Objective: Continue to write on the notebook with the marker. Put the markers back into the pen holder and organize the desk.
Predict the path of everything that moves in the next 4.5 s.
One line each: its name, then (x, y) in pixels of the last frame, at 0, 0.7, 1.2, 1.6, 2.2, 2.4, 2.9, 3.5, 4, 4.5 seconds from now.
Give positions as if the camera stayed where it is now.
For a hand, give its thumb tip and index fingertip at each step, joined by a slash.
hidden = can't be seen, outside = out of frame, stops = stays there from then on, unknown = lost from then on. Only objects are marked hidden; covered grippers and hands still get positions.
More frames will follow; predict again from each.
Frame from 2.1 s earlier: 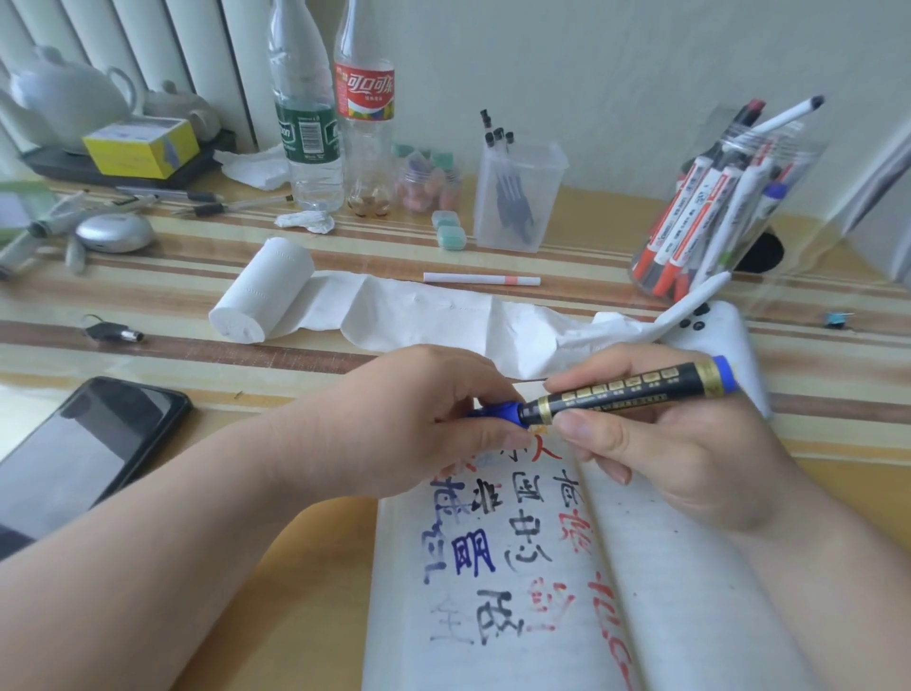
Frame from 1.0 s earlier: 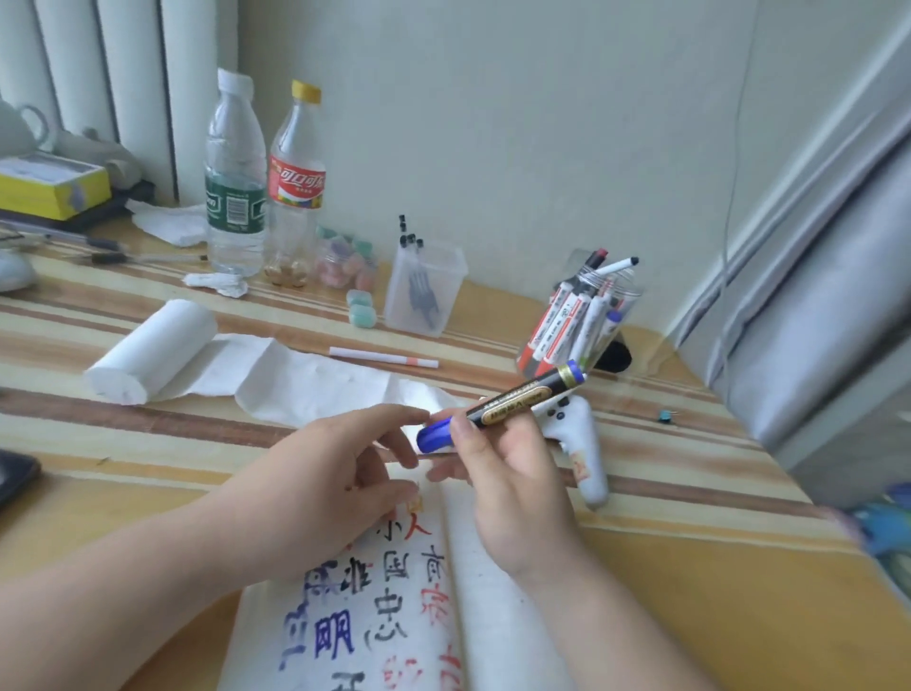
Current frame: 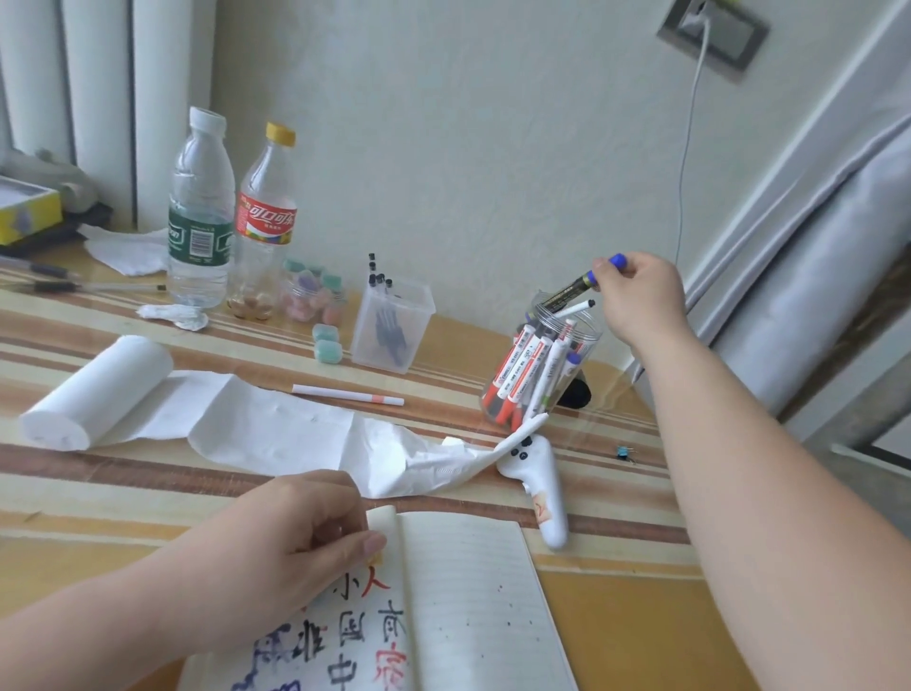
black and gold marker with blue cap: (581, 286) (554, 291) (552, 311) (561, 316) (503, 343) (462, 381) (480, 416) (499, 454) (492, 441) (534, 428)
clear plastic jar of markers: (538, 365) (538, 365) (538, 365) (532, 366) (423, 393) (384, 413) (435, 426) (422, 463) (416, 442) (404, 435)
left hand: (381, 531)/(347, 550) (378, 548)/(341, 559) (380, 549)/(339, 562) (383, 536)/(360, 545) (315, 391)/(385, 418) (292, 383)/(355, 407) (365, 498)/(332, 367) (334, 417)/(371, 418) (313, 460)/(337, 394) (333, 425)/(356, 397)
right hand: (598, 259)/(591, 279) (571, 272)/(560, 254) (568, 290)/(553, 276) (514, 334)/(603, 287) (463, 368)/(522, 310) (432, 404)/(487, 333) (598, 364)/(576, 348) (582, 388)/(561, 437) (535, 395)/(509, 403) (536, 403)/(550, 413)

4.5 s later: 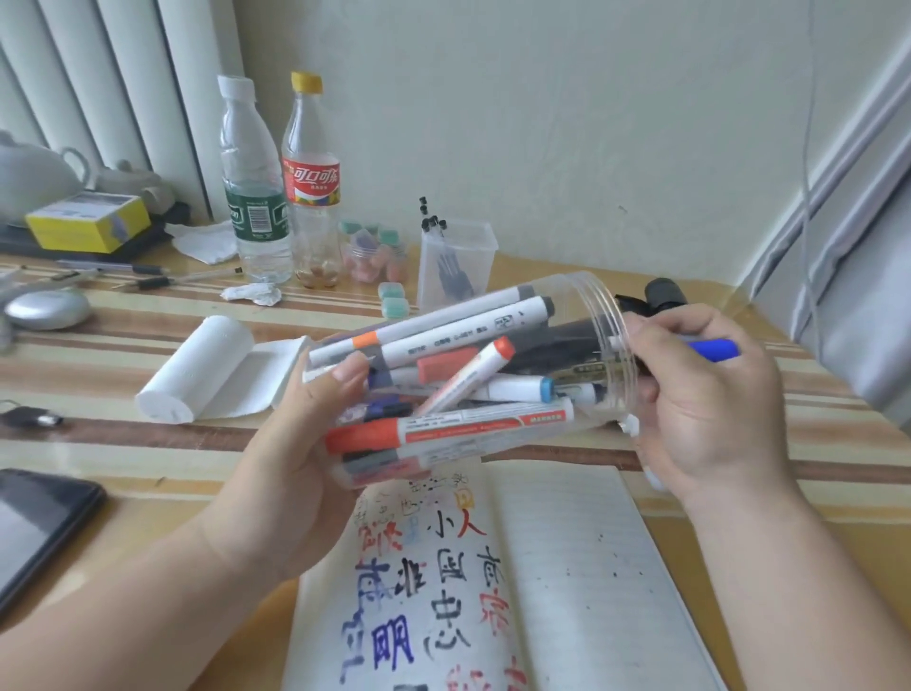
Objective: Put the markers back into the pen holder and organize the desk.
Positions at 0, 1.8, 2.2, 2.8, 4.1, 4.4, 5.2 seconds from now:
black and gold marker with blue cap: (626, 359) (627, 381) (608, 394) hidden hidden (492, 365) hidden
clear plastic jar of markers: (473, 382) (507, 411) (511, 429) (482, 386) (481, 384) (498, 363) (587, 269)
left hand: (384, 376)/(418, 347) (396, 372)/(427, 367) unknown
right hand: (626, 329)/(645, 338) (743, 302)/(714, 289) (730, 292)/(681, 297) (641, 311)/(595, 291) (586, 344)/(587, 279) (542, 358)/(530, 317) (548, 249)/(617, 236)

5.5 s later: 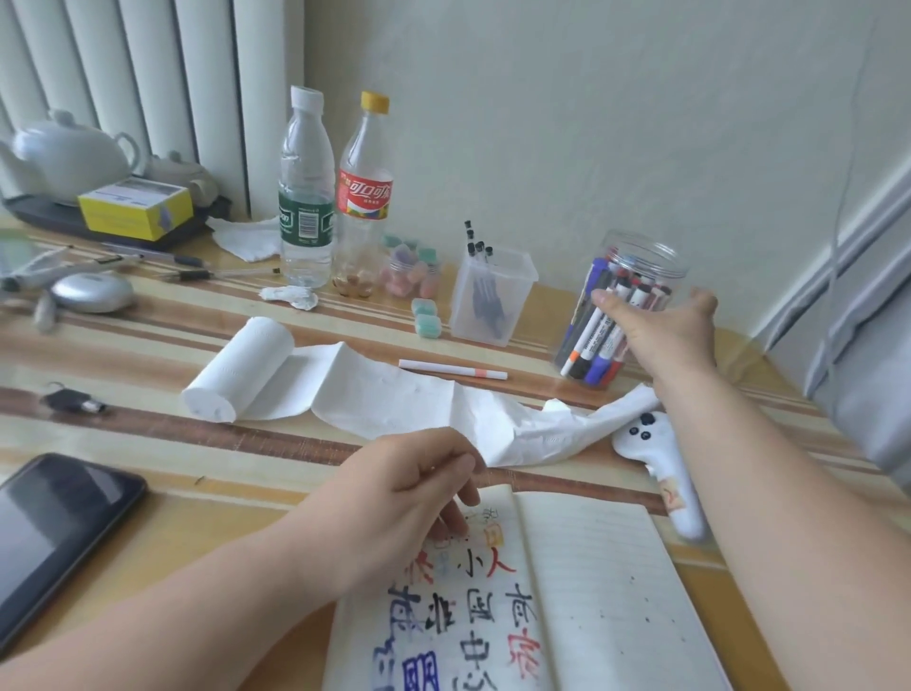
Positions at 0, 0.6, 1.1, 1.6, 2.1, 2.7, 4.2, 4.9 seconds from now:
slim white marker with pink band: (453, 369) (455, 367) (555, 465) (575, 484) (624, 469) outside outside (469, 671)
left hand: (466, 451)/(484, 474) (461, 421)/(447, 490) (503, 479)/(472, 503) (510, 492)/(474, 532) (479, 480)/(465, 520) (487, 509)/(449, 539) (474, 542)/(423, 572) (472, 536)/(421, 563)
right hand: (604, 288)/(686, 289) (483, 371)/(466, 359) (501, 475)/(501, 471) (536, 471)/(528, 492) (584, 437)/(596, 477) outside outside outside

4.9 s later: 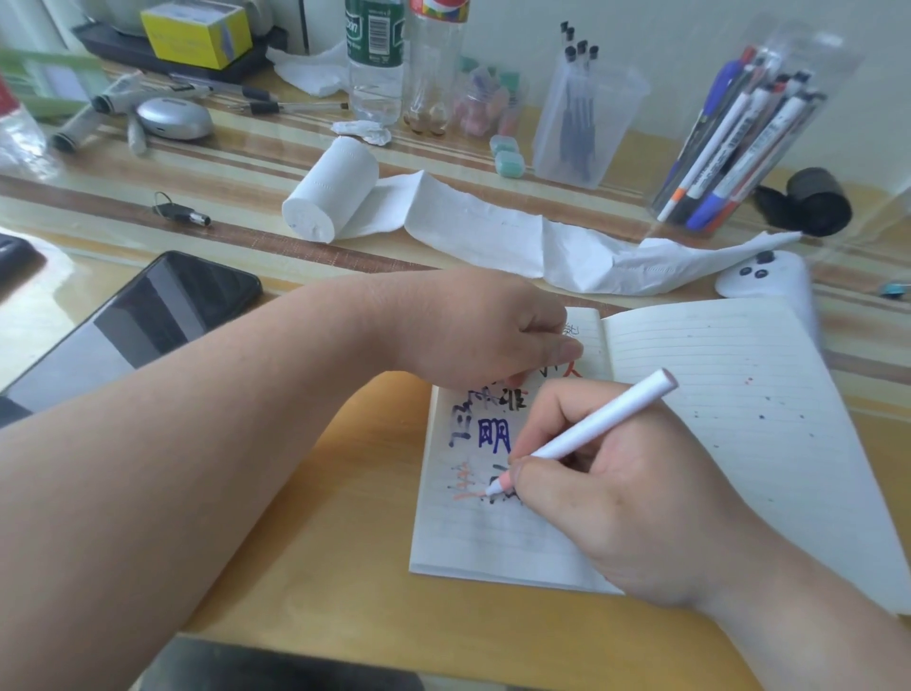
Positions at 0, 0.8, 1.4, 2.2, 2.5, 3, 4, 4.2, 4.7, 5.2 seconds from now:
slim white marker with pink band: (584, 432) (818, 179) (721, 268) (683, 273) (685, 272) (719, 270) (608, 344) (609, 344) (611, 338) (621, 336)
white toilet paper roll with loose tail: (330, 189) (330, 189) (330, 189) (330, 189) (330, 189) (439, 200) (361, 149) (244, 137) (376, 146) (393, 80)
left hand: (576, 339)/(524, 358) (564, 318)/(543, 317) (575, 307)/(569, 310) (579, 302)/(561, 304) (584, 239)/(550, 235) (429, 108)/(424, 136) (401, 179)/(318, 132) (291, 142)/(160, 91) (338, 117)/(297, 78) (402, 116)/(358, 102)
right hand: (510, 469)/(538, 478) (710, 224)/(709, 220) (664, 286)/(656, 287) (629, 273)/(630, 295) (625, 277)/(606, 290) (625, 270)/(612, 284) (539, 425)/(516, 356) (538, 423)/(514, 355) (541, 416)/(513, 349) (548, 409)/(520, 348)

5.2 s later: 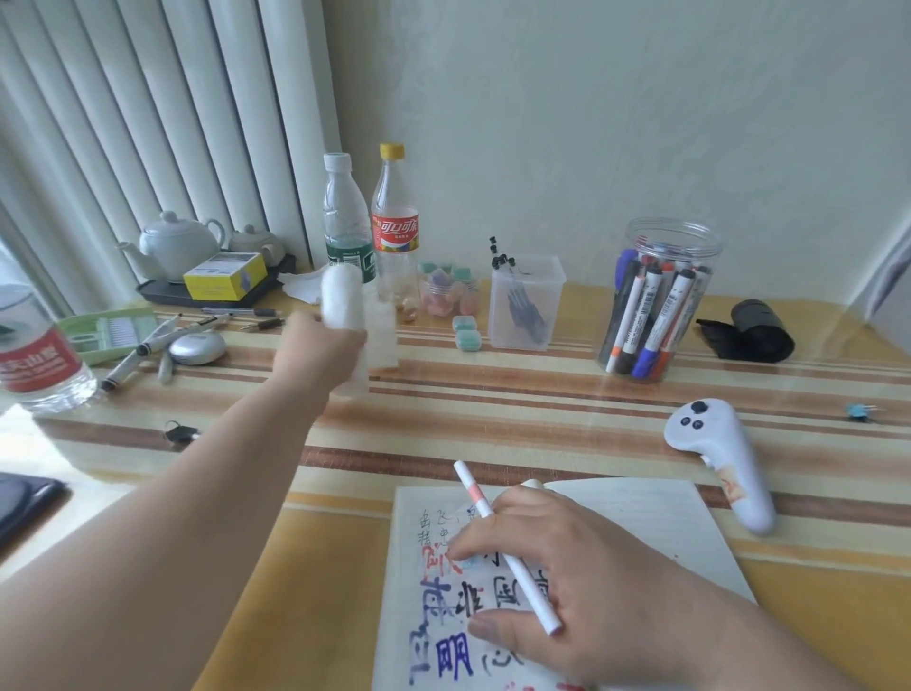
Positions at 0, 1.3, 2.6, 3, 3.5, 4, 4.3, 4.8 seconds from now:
slim white marker with pink band: (507, 547) (533, 458) (732, 150) (668, 268) (660, 313) stops
white toilet paper roll with loose tail: (343, 321) (305, 330) stops
left hand: (362, 330)/(330, 322) (471, 452)/(483, 431) (552, 511)/(534, 461) (555, 516)/(503, 492) (530, 462)/(513, 432) (520, 518)/(516, 473) (540, 526)/(529, 470) (541, 538)/(531, 470)
right hand: (463, 619)/(442, 550) (517, 479)/(489, 437) (778, 109)/(786, 77) (695, 208)/(696, 230) (578, 386)/(569, 376) (531, 538)/(530, 469) (542, 533)/(542, 464) (539, 541)/(536, 465)

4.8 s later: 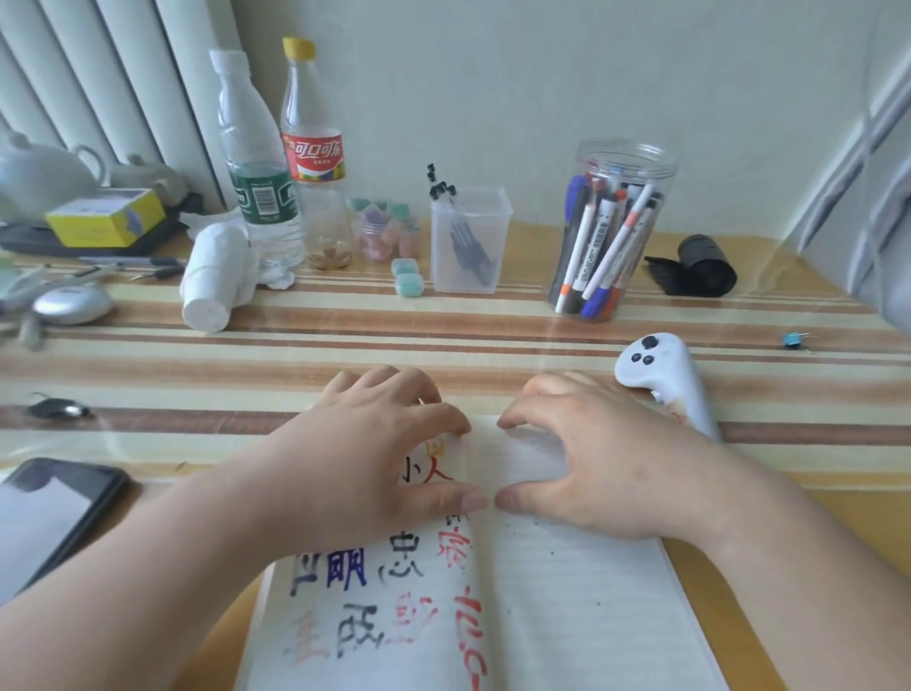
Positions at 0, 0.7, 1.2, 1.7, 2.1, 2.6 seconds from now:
left hand: (491, 495)/(480, 420) (493, 481)/(484, 426) (476, 452)/(495, 398) (370, 425)/(395, 391) (371, 409)/(390, 403) (387, 392)/(393, 396)
right hand: (489, 497)/(486, 415) (485, 493)/(487, 417) (478, 382)/(485, 336) (444, 541)/(461, 442) (430, 556)/(448, 463) (434, 529)/(457, 446)

